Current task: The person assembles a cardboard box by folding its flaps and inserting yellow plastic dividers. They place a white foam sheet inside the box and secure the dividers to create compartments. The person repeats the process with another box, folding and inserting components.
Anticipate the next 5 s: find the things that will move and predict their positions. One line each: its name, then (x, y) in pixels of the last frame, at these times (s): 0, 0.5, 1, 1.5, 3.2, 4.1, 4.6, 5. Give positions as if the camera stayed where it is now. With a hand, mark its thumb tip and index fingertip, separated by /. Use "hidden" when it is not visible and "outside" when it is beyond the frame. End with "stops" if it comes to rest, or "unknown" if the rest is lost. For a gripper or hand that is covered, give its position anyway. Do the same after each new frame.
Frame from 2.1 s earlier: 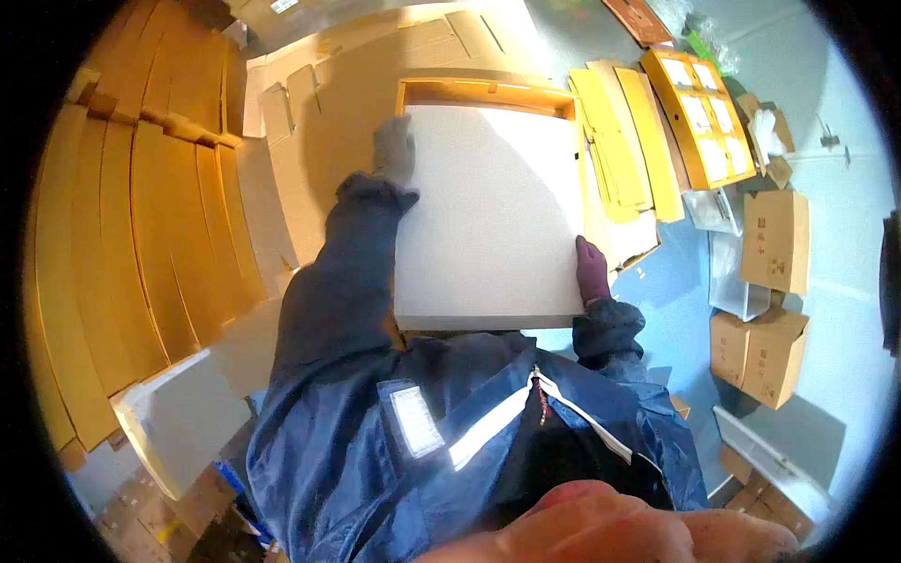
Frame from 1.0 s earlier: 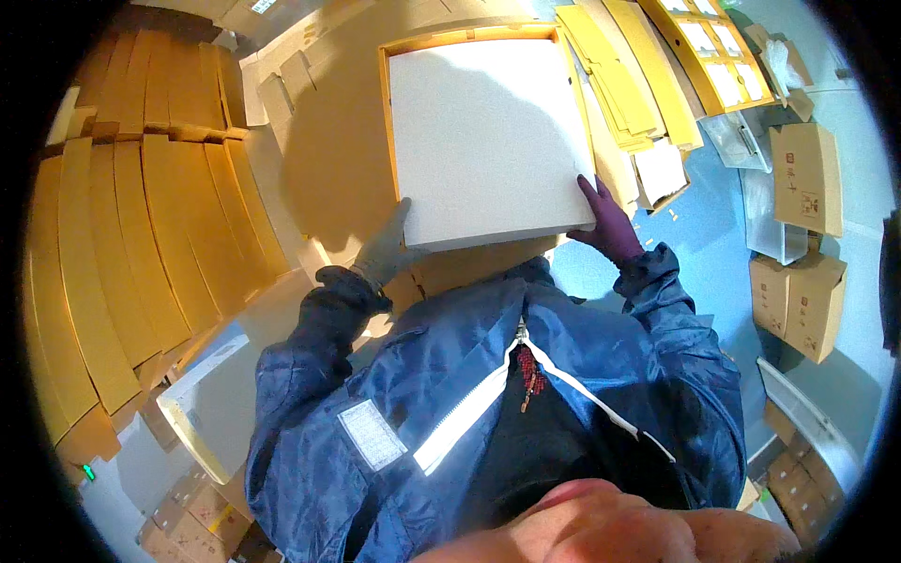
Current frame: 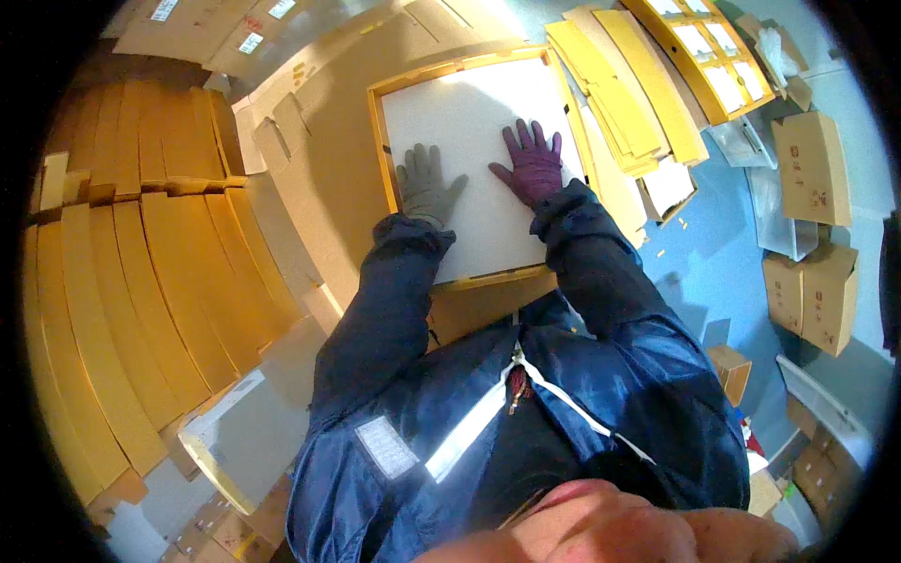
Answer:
white foam sheet: (477, 166) (477, 173) (480, 188) stops
shallow yellow cardboard box: (477, 167) (478, 173) (478, 188) stops
long slotted yellow divider: (655, 83) (655, 83) (656, 83) (652, 75) (658, 157) (669, 193) (671, 209) (658, 146)
left hand: (462, 177)/(431, 146) (403, 198)/(379, 193) (508, 297)/(489, 285) (559, 257)/(541, 217) (691, 218)/(680, 205) (687, 198)/(677, 197) (681, 180)/(670, 155) (672, 159)/(668, 146)
right hand: (495, 166)/(510, 129) (567, 168)/(585, 160) (608, 83)/(626, 63) (666, 103)/(688, 76) (715, 135)/(690, 115) (710, 187)/(685, 164) (691, 175)/(667, 154) (702, 132)/(675, 123)

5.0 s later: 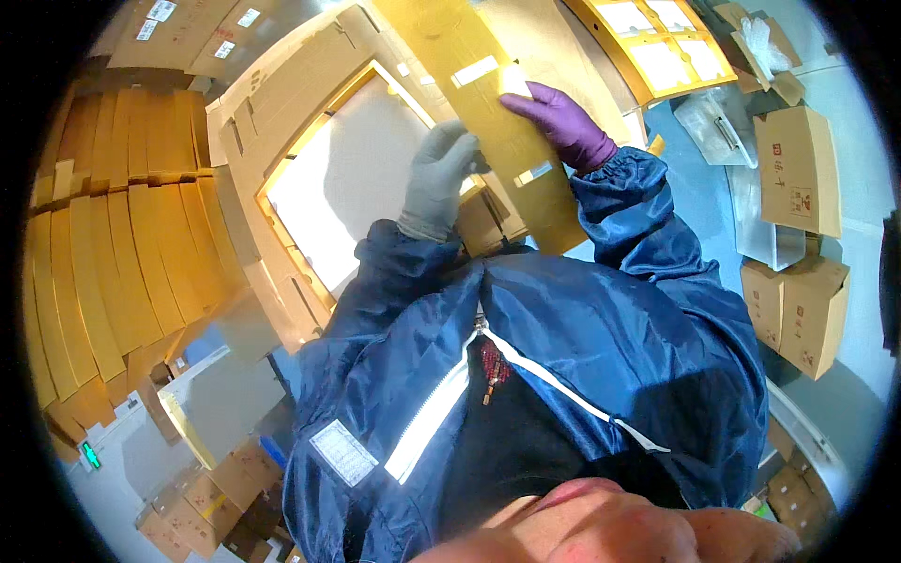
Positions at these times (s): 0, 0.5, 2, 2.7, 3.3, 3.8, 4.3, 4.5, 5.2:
long slotted yellow divider: (500, 124) (496, 118) (452, 159) (442, 159) (420, 172) (414, 183) (412, 165) (398, 162) (392, 158)
left hand: (470, 134)/(476, 120) (459, 113)/(479, 95) (440, 174)/(417, 135) (421, 182)/(407, 143) (396, 198)/(377, 165) (385, 220)/(365, 193) (361, 242)/(357, 235) (359, 239)/(352, 234) (335, 245)/(320, 245)
right hand: (512, 97)/(495, 96) (507, 86)/(477, 92) (504, 148)/(493, 139) (486, 156)/(491, 146) (447, 166)/(450, 159) (399, 205)/(398, 188) (361, 250)/(336, 227) (350, 244)/(342, 227) (344, 224)/(344, 216)

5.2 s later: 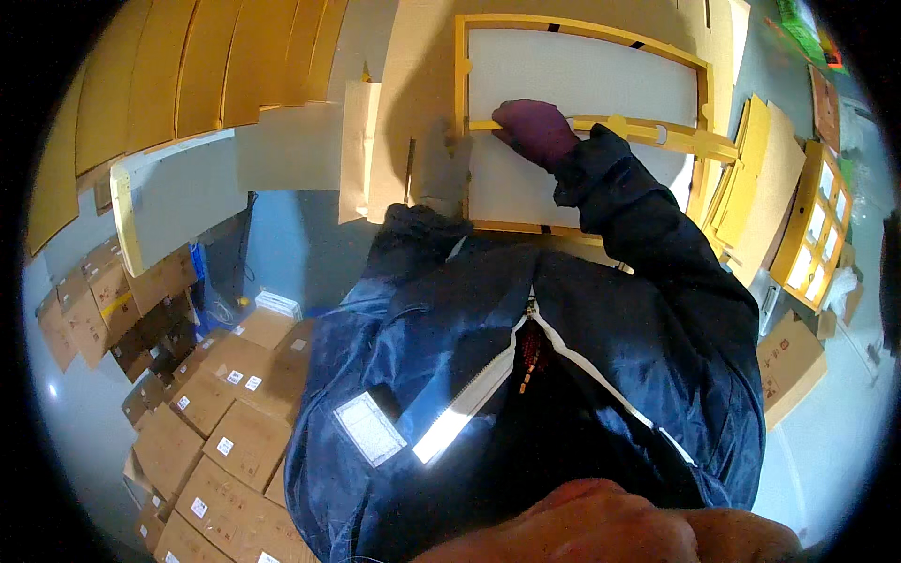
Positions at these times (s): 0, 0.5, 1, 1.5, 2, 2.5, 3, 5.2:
white foam sheet: (580, 127) (580, 127) (586, 127) (601, 130) stops
shallow yellow cardboard box: (580, 127) (580, 127) (599, 128) (591, 124) (604, 129) (619, 139) (630, 147) (696, 191)
long slotted yellow divider: (612, 129) (599, 121) (622, 125) (647, 145) (637, 141) (636, 142) (655, 158) (713, 205)
yellow divider strip: hidden hidden hidden hidden hidden hidden (739, 187) (785, 231)
left hand: (470, 141)/(444, 121) (469, 135)/(457, 129) (481, 106)/(447, 73) (673, 149)/(671, 137) (662, 139)/(658, 129) (661, 133)/(655, 123) (675, 143)/(667, 130) (778, 253)/(772, 244)
right hand: (500, 130)/(505, 122) (490, 121)/(491, 113) (520, 126)/(520, 99) (674, 167)/(681, 155) (671, 165)/(677, 151) (670, 165)/(674, 153) (672, 162)/(671, 162) (782, 269)/(783, 245)

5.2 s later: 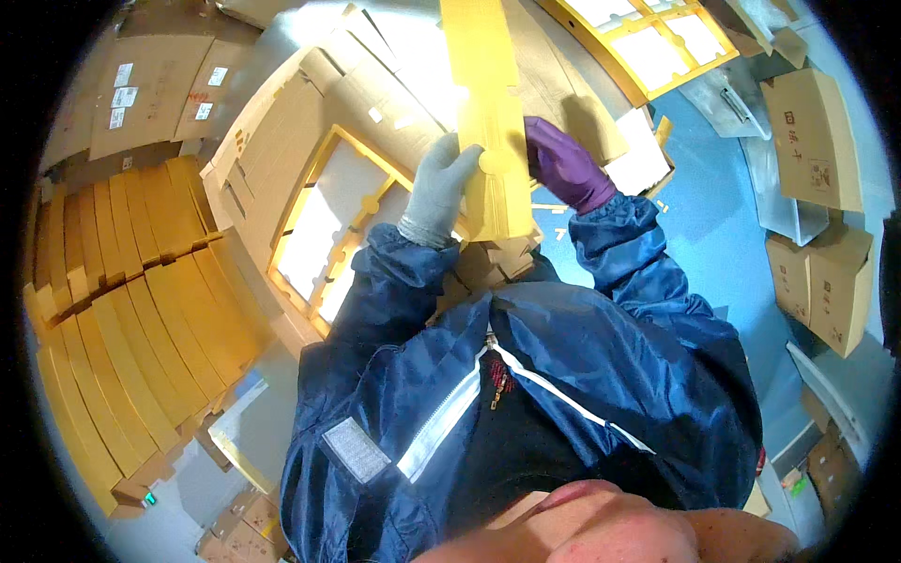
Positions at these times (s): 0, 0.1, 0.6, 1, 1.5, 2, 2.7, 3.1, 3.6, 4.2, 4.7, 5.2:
white foam sheet: (358, 235) (358, 235) (358, 235) (358, 235) (361, 247) (387, 229) (368, 248) (368, 248) (368, 248) (351, 268) (302, 326) (302, 326)
shallow yellow cardboard box: (360, 234) (360, 234) (360, 234) (360, 234) (353, 252) (381, 233) (368, 248) (368, 248) (368, 248) (390, 235) (384, 240) (382, 242)
long slotted yellow divider: (349, 245) (349, 245) (349, 245) (349, 245) (337, 257) (366, 226) (349, 247) (349, 247) (349, 247) (338, 264) (288, 326) (288, 326)
yellow divider strip: (487, 113) (526, 108) (523, 155) (472, 152) (501, 233) (431, 244) (384, 279) (378, 286) (392, 293) (389, 251) stops
left hand: (483, 148)/(490, 141) (502, 162)/(502, 156) (488, 131)/(505, 115) (458, 147)/(455, 125) (293, 231)/(270, 218) (314, 286)/(310, 288) (342, 322)/(335, 316) (339, 324)/(330, 316) (352, 327)/(348, 325) (336, 293)/(331, 286) stops
right hand: (526, 138)/(507, 121) (543, 96)/(534, 77) (537, 128)/(518, 115) (470, 173)/(492, 114) (472, 251)/(483, 249) (400, 264)/(421, 258) (416, 294)/(376, 265) (416, 274)/(397, 248) (403, 287)/(365, 265) (346, 283)/(350, 274) (348, 279)/(352, 275) (347, 287)/(343, 272)

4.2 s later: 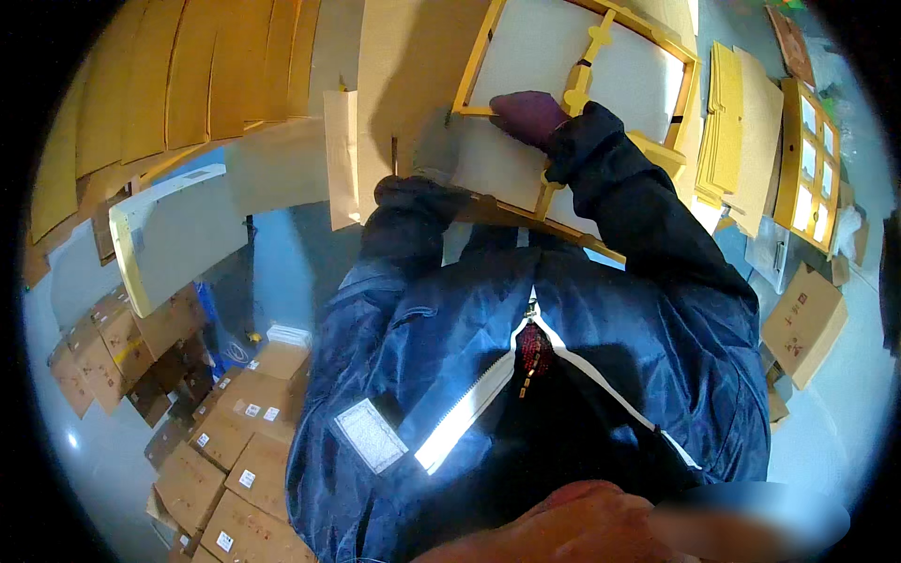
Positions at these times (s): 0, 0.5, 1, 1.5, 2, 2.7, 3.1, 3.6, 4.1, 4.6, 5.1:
shallow yellow cardboard box: (566, 115) (572, 117) (569, 117) (561, 123) (561, 123) (561, 123) (561, 123) (501, 119) (481, 119) (504, 122) (504, 122)
long slotted yellow divider: (574, 101) (497, 110) stops
yellow divider strip: (566, 129) (569, 131) (564, 137) (551, 144) (562, 145) (557, 151) (550, 151) (495, 160) (481, 165) (513, 174) (513, 174)
yellow divider strip: (724, 120) (724, 120) (724, 120) (724, 120) (724, 120) (724, 120) (724, 120) (724, 120) (724, 120) (724, 120) (731, 96)
left hand: (456, 119)/(448, 108) (466, 117)/(457, 114) (460, 122)/(452, 113) (551, 162)/(534, 156) (557, 161)/(547, 153) (559, 167)/(546, 159) (553, 168)/(534, 160) (570, 175)/(573, 168) (574, 185)/(572, 170) (512, 106)/(493, 89) (511, 105)/(490, 82)
right hand: (497, 119)/(503, 114) (503, 117)/(508, 117) (490, 123)/(496, 106) (558, 159)/(566, 149) (564, 161)/(569, 153) (567, 164)/(565, 156) (582, 167)/(583, 133) (580, 213)/(598, 191) (578, 205)/(589, 192) (548, 92)/(547, 57) (663, 80)/(692, 63)

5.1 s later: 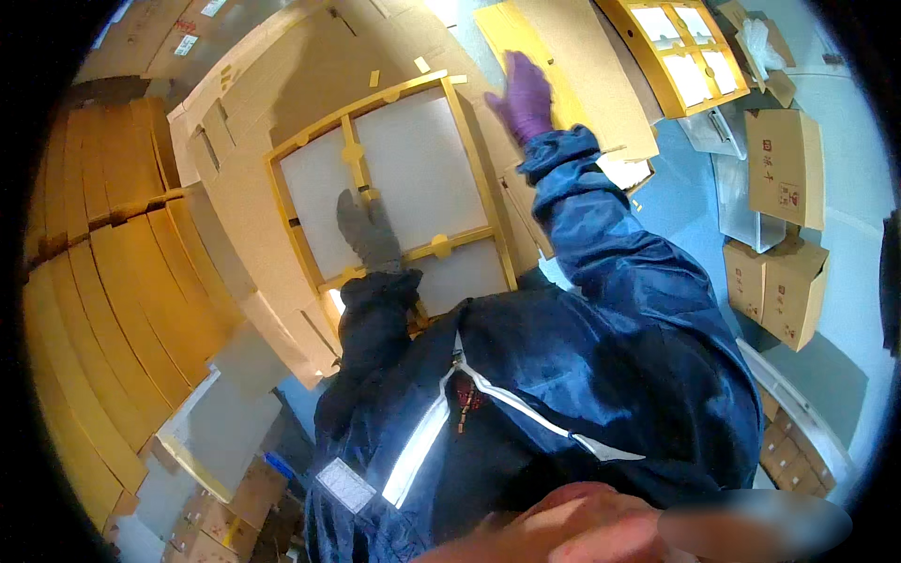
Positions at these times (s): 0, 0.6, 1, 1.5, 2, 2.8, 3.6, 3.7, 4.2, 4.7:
yellow divider strip: (535, 73) (577, 78) (638, 97) (698, 175) (685, 260) (613, 231) (539, 240) (529, 251) (482, 283) (401, 298)
left hand: (373, 201)/(348, 191) (502, 140)/(478, 109) (541, 129)/(542, 130) (546, 187)/(545, 177) (504, 136)/(505, 108) (466, 137)/(447, 106) (389, 215)/(343, 202) (410, 230)/(368, 194) (384, 270)/(376, 259) (351, 299)/(341, 294)
right hand: (491, 93)/(510, 57) (565, 112)/(588, 87) (589, 143)/(575, 121) (622, 113)/(590, 94) (573, 129)/(555, 108) (481, 162)/(504, 83) (480, 190)/(478, 173) (481, 195)/(476, 186) (497, 196)/(502, 185) (508, 210)/(500, 200)

